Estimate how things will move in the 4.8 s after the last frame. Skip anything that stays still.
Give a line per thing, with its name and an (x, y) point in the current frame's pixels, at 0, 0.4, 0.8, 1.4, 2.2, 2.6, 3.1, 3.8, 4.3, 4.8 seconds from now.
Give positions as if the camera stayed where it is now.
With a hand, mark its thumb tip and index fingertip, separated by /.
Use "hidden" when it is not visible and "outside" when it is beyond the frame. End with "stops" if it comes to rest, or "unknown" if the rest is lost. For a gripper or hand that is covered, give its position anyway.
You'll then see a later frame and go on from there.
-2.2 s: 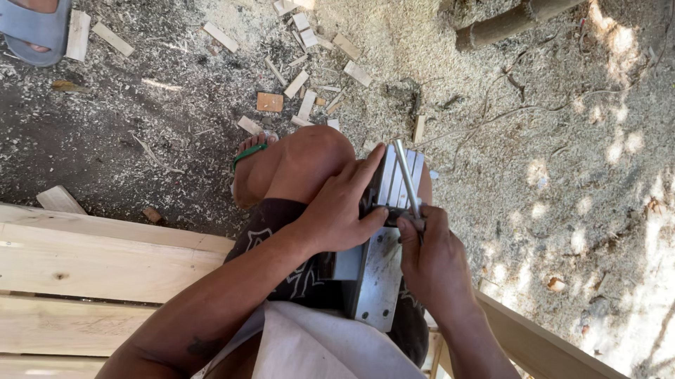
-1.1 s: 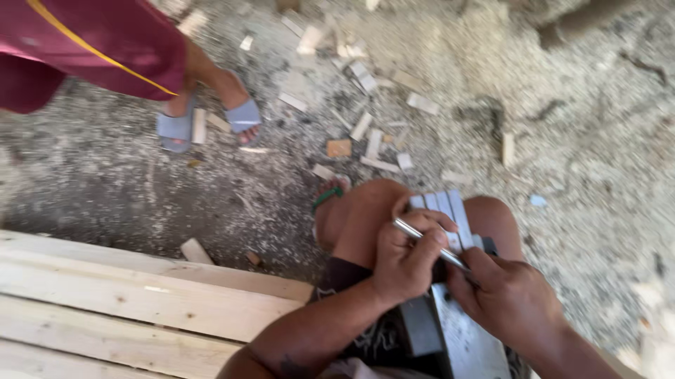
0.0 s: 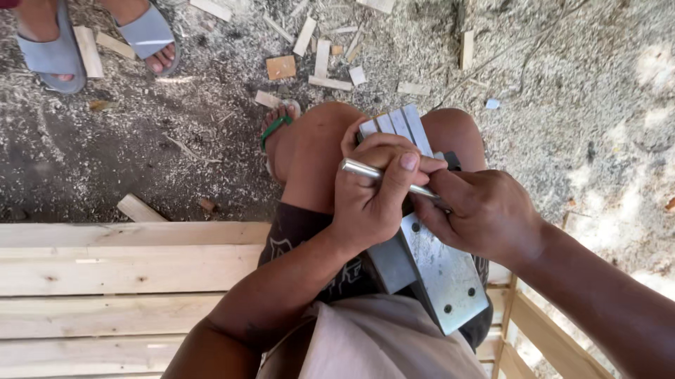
electric hand planer: (422, 230) (432, 221) (425, 229) (395, 224) (397, 216) (397, 227) (398, 227) (397, 221) (395, 223) (399, 230)
T-handle socket wrench: (424, 192) (414, 203) (469, 180) (436, 190) (421, 206) (457, 181) (432, 179) (451, 188) (439, 179) (416, 186)
left hand: (414, 153)/(429, 176) (419, 191)/(400, 204) (404, 205)/(393, 142) (378, 196)/(366, 139) (377, 191)/(385, 168) (378, 202)/(384, 176) (413, 136)/(399, 64) (395, 199)/(391, 129) (401, 185)/(386, 111) (385, 149)/(398, 157)
right hand: (419, 204)/(440, 197) (410, 192)/(430, 184) (475, 200)/(473, 184) (412, 197)/(438, 199) (424, 209)/(407, 206) (446, 193)/(465, 172) (422, 194)/(440, 175) (434, 204)/(450, 192) (428, 187)/(441, 184) (416, 194)/(436, 199)

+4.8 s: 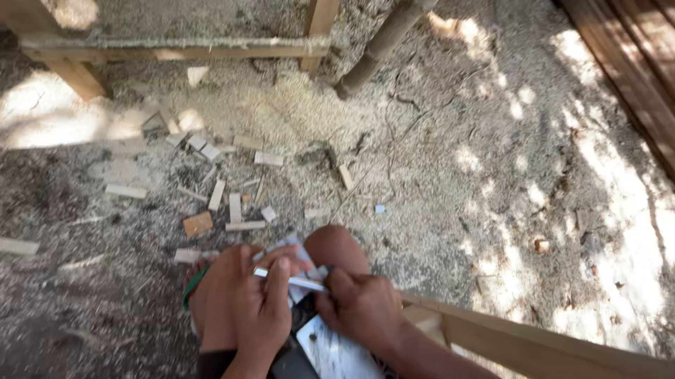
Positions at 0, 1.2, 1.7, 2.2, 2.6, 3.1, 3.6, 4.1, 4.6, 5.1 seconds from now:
electric hand planer: (313, 326) (317, 334) (313, 327) (309, 331) (296, 339) (305, 338) (304, 334) (304, 317) (302, 336) (304, 341)
T-handle socket wrench: (316, 286) (343, 310) (324, 278) (304, 292) (297, 288) (310, 295) (306, 329) (339, 270) (313, 304) (314, 334)
left hand: (283, 266)/(297, 269) outside/(311, 346) (286, 313)/(261, 271) (282, 316)/(266, 276) (273, 315)/(258, 272) (285, 282)/(301, 302) (315, 371)/(302, 354) (282, 322)/(275, 300) (279, 334)/(270, 314) (282, 339)/(278, 315)
right hand: (319, 293)/(335, 292) (343, 307)/(341, 297) (329, 303)/(327, 286) (295, 321)/(315, 301) (298, 303)/(310, 293) (311, 301)/(328, 289) (316, 324)/(306, 316) (322, 281)/(325, 263) (299, 320)/(320, 311) (328, 334)/(297, 341)

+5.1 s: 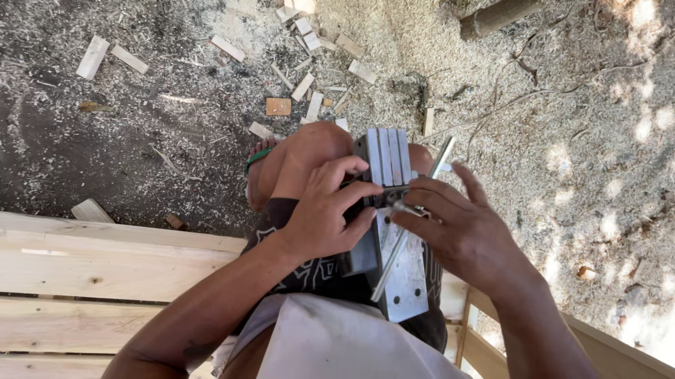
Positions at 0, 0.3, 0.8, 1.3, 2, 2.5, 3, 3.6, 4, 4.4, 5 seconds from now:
electric hand planer: (390, 223) (395, 223) (398, 224) (398, 227) (396, 223) (395, 221) (398, 224) (405, 221) (400, 222) (401, 225) (397, 235)
T-handle socket wrench: (413, 217) (451, 203) (434, 199) (432, 202) (461, 289) (452, 301) hidden hidden hidden hidden hidden
left hand: (371, 213)/(377, 192) (381, 209)/(377, 211) (388, 198)/(385, 195) (367, 223)/(384, 205) (381, 204)/(383, 198) (388, 208)/(391, 201) (389, 206)/(391, 202) (389, 196)/(390, 180) (384, 197)/(386, 179) (382, 202)/(384, 185) (509, 356)/(528, 254)
right hand: (423, 223)/(399, 214) (442, 213)/(455, 195) (422, 205)/(437, 205) (433, 215)/(421, 209) (453, 287)/(452, 286) (464, 278)/(469, 272) (413, 203)/(417, 196) (410, 209)/(407, 201) (405, 199)/(411, 198) (410, 210)/(409, 201) (413, 214)/(408, 204)

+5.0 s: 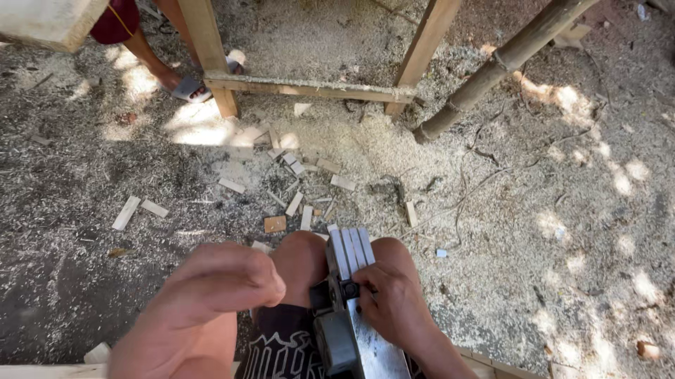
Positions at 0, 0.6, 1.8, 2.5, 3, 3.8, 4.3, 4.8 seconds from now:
electric hand planer: (356, 312) (359, 306) (357, 304) stops
left hand: (274, 314)/(272, 253) (324, 229)/(339, 198) (340, 292)/(340, 276) (336, 288)/(334, 277) stops
right hand: (367, 289)/(361, 280) (362, 284)/(362, 277) (362, 284)/(359, 276) (353, 281)/(352, 273) (360, 284)/(372, 284) (361, 282)/(359, 270) (356, 280)/(368, 282) (354, 289)/(346, 280)

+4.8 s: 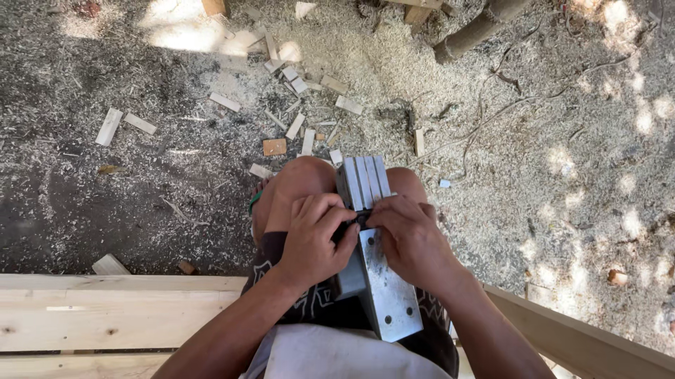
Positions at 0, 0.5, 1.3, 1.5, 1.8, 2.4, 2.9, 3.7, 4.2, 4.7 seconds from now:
right hand: (378, 232)/(369, 223) (379, 224)/(391, 225) (380, 226)/(377, 215) (378, 222)/(390, 224) (384, 230)/(377, 218) (376, 220)/(384, 217) (387, 218)/(380, 208) (375, 225)/(374, 214) (376, 222)/(380, 213) (378, 220)/(385, 215)

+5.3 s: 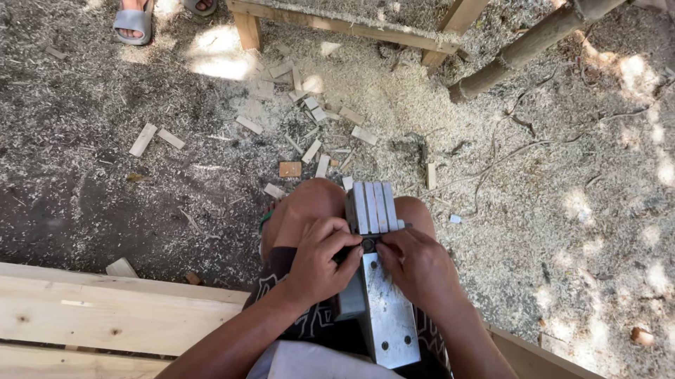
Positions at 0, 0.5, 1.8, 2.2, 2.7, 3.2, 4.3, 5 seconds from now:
electric hand planer: (380, 267) (376, 268) (378, 269) (376, 269) (380, 267) (380, 267) (363, 262) (362, 261)
flat metal planer blade: hidden hidden (376, 242) (372, 242) (393, 227) (334, 236) hidden hidden
left hand: (360, 249)/(357, 241) (355, 253)/(354, 244) (361, 246)/(358, 240) (355, 244)/(350, 247) (376, 233)/(366, 219) (330, 234)/(332, 226) (353, 234)/(347, 213) (351, 233)/(343, 213)
right hand: (379, 247)/(386, 243) (406, 249)/(401, 244) (395, 247)/(411, 227) (390, 250)/(391, 231) (399, 228)/(395, 220) (453, 353)/(454, 349) (379, 246)/(376, 239) (375, 247)/(376, 238)

